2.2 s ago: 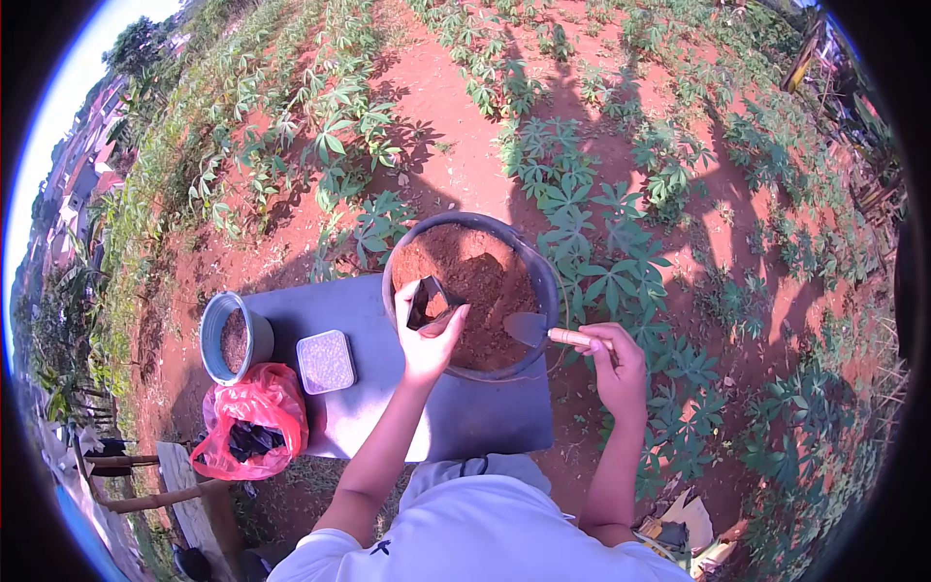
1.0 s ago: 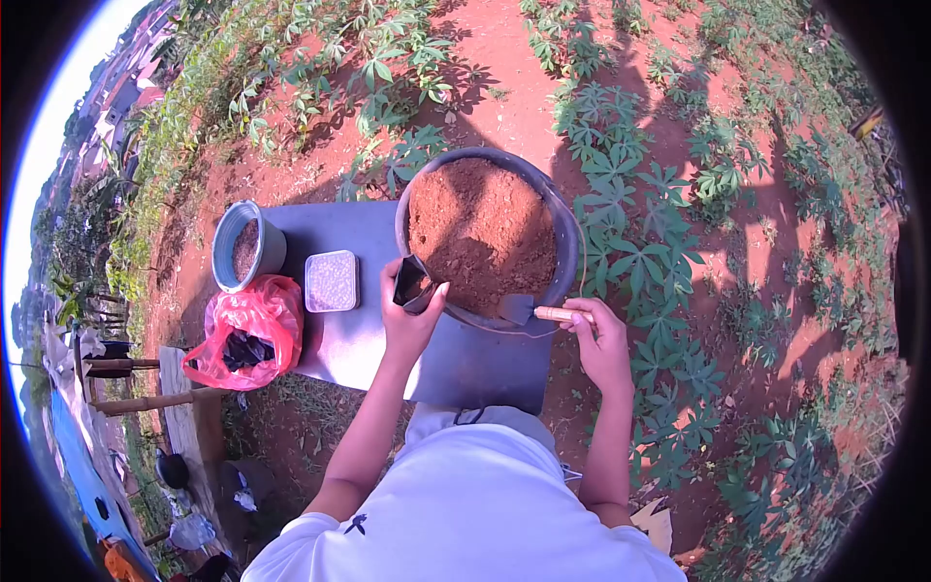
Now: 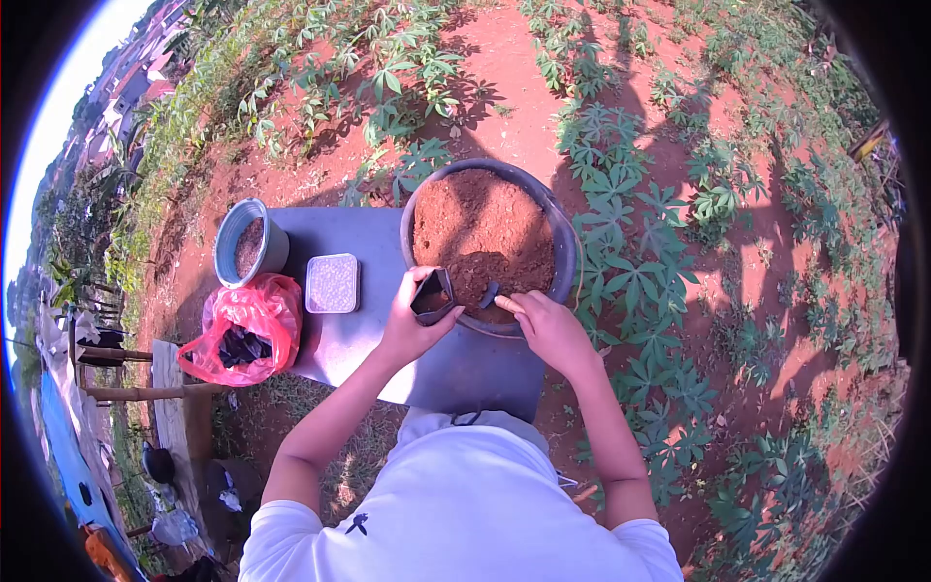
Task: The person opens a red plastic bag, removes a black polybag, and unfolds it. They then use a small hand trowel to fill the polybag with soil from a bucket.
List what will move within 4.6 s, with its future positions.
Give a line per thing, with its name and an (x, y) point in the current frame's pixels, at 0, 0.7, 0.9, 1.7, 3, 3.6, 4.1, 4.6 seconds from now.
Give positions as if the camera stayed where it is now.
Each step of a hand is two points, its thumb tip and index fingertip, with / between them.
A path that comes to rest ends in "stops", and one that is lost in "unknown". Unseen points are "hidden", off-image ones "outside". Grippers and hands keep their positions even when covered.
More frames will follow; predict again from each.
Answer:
small black polybag: (432, 297) (413, 268) (406, 287) (419, 290) (443, 244) (495, 252) (491, 268) (463, 273)
hand trowel with wooden handle: (499, 300) (501, 292) (514, 292) (517, 312) (527, 272) (543, 273) (517, 270) (507, 280)
left hand: (460, 310)/(438, 273) (447, 274)/(414, 245) (437, 291)/(408, 264) (447, 304)/(421, 270) (451, 271)/(445, 211) (496, 275)/(511, 212) (497, 292)/(500, 231) (479, 292)/(466, 236)
right hand: (520, 314)/(518, 301) (514, 303)/(520, 292) (529, 304)/(536, 293) (539, 328)/(535, 313) (554, 303)/(559, 294) (577, 295)/(580, 284) (532, 285)/(549, 263) (527, 308)/(541, 284)

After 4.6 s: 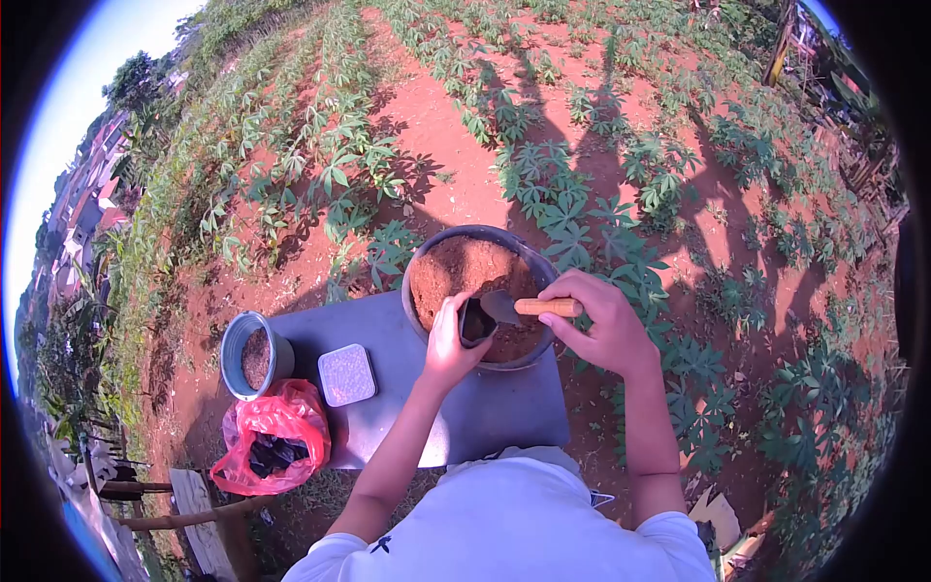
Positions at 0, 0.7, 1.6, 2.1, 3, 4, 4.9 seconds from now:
small black polybag: (474, 323) (437, 345) (439, 360) (439, 357) (424, 353) (421, 362) (431, 355)
hand trowel with wooden handle: (521, 307) (553, 334) (530, 324) (524, 331) (504, 338) (498, 337) (519, 338)
left hand: (492, 335)/(468, 291) (464, 348)/(432, 324) (466, 361)/(435, 341) (468, 360)/(440, 338) (451, 364)/(427, 334) (448, 370)/(423, 343) (457, 364)/(434, 337)
right hand: (543, 321)/(546, 301) (572, 350)/(572, 335) (543, 338)/(545, 323) (544, 340)/(544, 327) (520, 350)/(517, 334) (515, 345)/(513, 338) (539, 345)/(534, 336)

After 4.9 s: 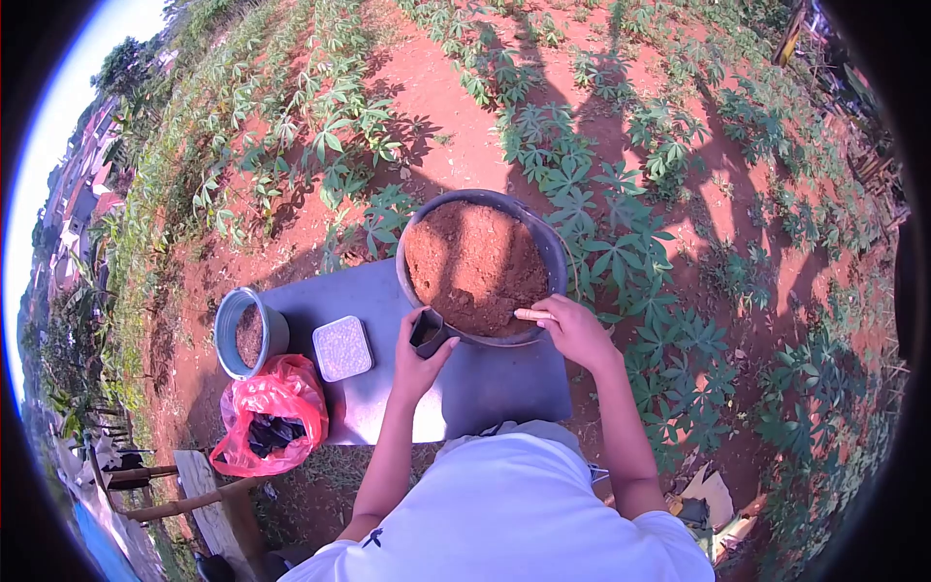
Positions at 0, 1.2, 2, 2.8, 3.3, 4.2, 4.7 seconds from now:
small black polybag: (428, 332) (467, 323) (465, 325) (467, 332) (466, 324) (473, 324) (465, 327)
hand trowel with wooden handle: (521, 313) (545, 309) (517, 327) (490, 329) (507, 320) (496, 326) (505, 320)
left hand: (455, 341)/(430, 311) (485, 340)/(467, 300) (481, 342)/(471, 301) (480, 346)/(468, 306) (482, 332)/(469, 297) stops
right hand: (542, 321)/(537, 311) (586, 323)/(578, 300) (553, 336)/(546, 317) (514, 335)/(511, 314) (535, 324)/(543, 308) (506, 321)/(520, 311) (529, 314)/(541, 304)

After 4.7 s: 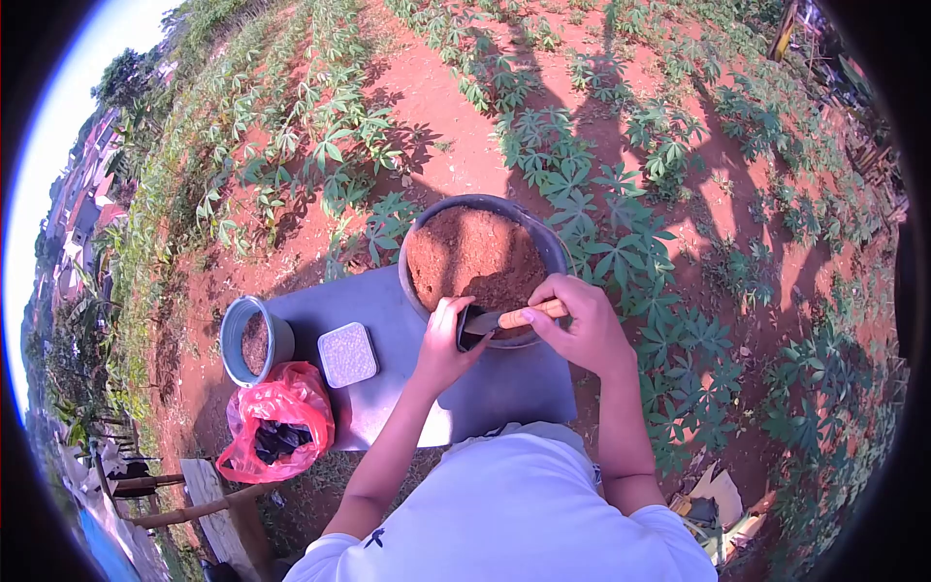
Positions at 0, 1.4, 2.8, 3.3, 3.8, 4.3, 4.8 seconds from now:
small black polybag: (467, 329) (428, 322) (432, 317) (407, 329) (418, 326) (418, 328) (410, 334)
hand trowel with wooden handle: (505, 320) (531, 312) (517, 293) (518, 293) (524, 307) (529, 307) (528, 293)
left hand: (487, 336)/(472, 299) (448, 331)/(426, 300) (457, 324)/(432, 295) (433, 336)/(408, 311) (445, 332)/(420, 307) (444, 333)/(420, 305) (433, 339)/(411, 313)
right hand: (528, 314)/(540, 304) (549, 328)/(547, 314) (522, 306)/(523, 279) (525, 312)/(516, 275) (529, 323)/(523, 297) (535, 318)/(529, 299) (538, 296)/(536, 292)

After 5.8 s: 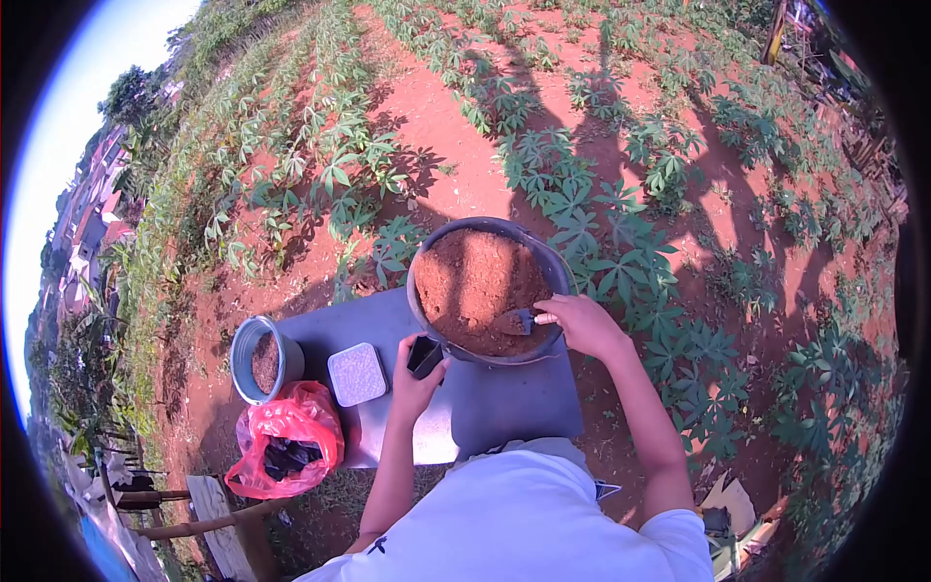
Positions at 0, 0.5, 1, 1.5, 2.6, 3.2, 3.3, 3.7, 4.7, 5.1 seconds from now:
small black polybag: (425, 356) (446, 348) (448, 351) (446, 351) (427, 357) (427, 359) (428, 360) (432, 357) (458, 347) (468, 351)
hand trowel with wooden handle: (537, 319) (544, 313) (540, 310) (538, 321) (518, 324) (527, 324) (530, 323) (537, 325) (540, 323) (525, 334)
left hand: (448, 361)/(426, 336) (469, 357)/(449, 329) (471, 360)/(451, 330) (468, 360)/(447, 330) (446, 363)/(424, 337) (446, 364)/(425, 337) (447, 365)/(426, 338) (452, 363)/(431, 336) (478, 358)/(456, 321) (495, 367)/(473, 322)
right hand: (564, 323)/(540, 305) (572, 319)/(552, 303) (568, 317)/(550, 302) (562, 323)/(546, 317) (539, 325)/(528, 323) (549, 325)/(537, 322) (551, 325)/(540, 322) (562, 326)/(550, 324) (569, 326)/(554, 318) (552, 335)/(539, 329)

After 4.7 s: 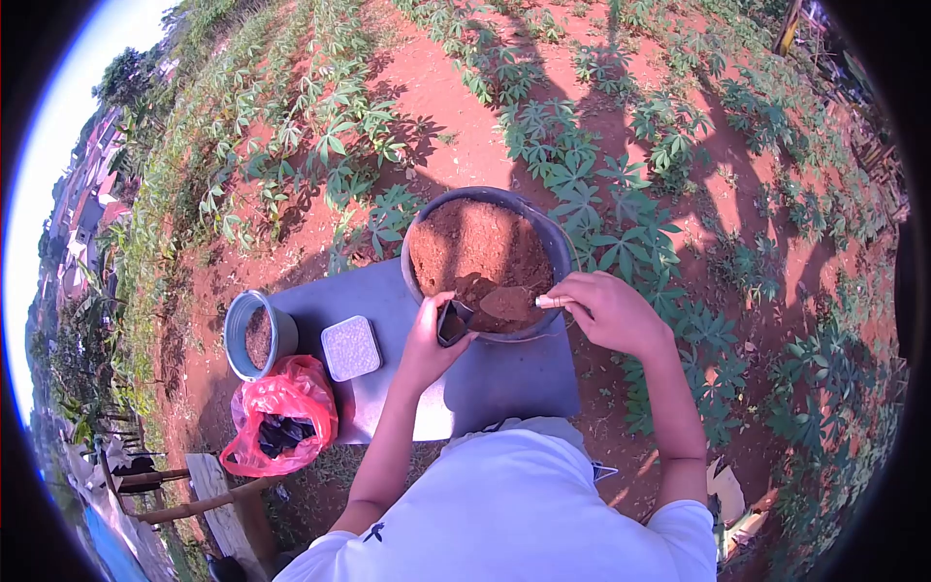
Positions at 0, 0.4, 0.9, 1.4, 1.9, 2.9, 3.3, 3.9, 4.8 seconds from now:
small black polybag: (452, 323) (463, 327) (474, 323) (474, 310) (473, 301) (467, 303) (466, 302) (480, 304) (475, 327)
hand trowel with wooden handle: (540, 301) (523, 312) (508, 314) (501, 299) (500, 289) (494, 278) (494, 284) (552, 288) (494, 307)
left hand: (473, 335)/(451, 296) (491, 345)/(469, 298) (495, 342)/(475, 294) (494, 322)/(474, 288) (492, 311)/(473, 283) (492, 310)/(466, 279) (490, 306)/(461, 277) (495, 312)/(475, 282) (488, 338)/(468, 305)
right hand: (571, 306)/(555, 297) (552, 314)/(538, 308) (535, 316)/(519, 310) (533, 298)/(517, 261) (537, 279)/(526, 258) (511, 259)/(512, 252) (516, 284)/(517, 267) (556, 285)/(565, 278) (494, 313)/(495, 303)

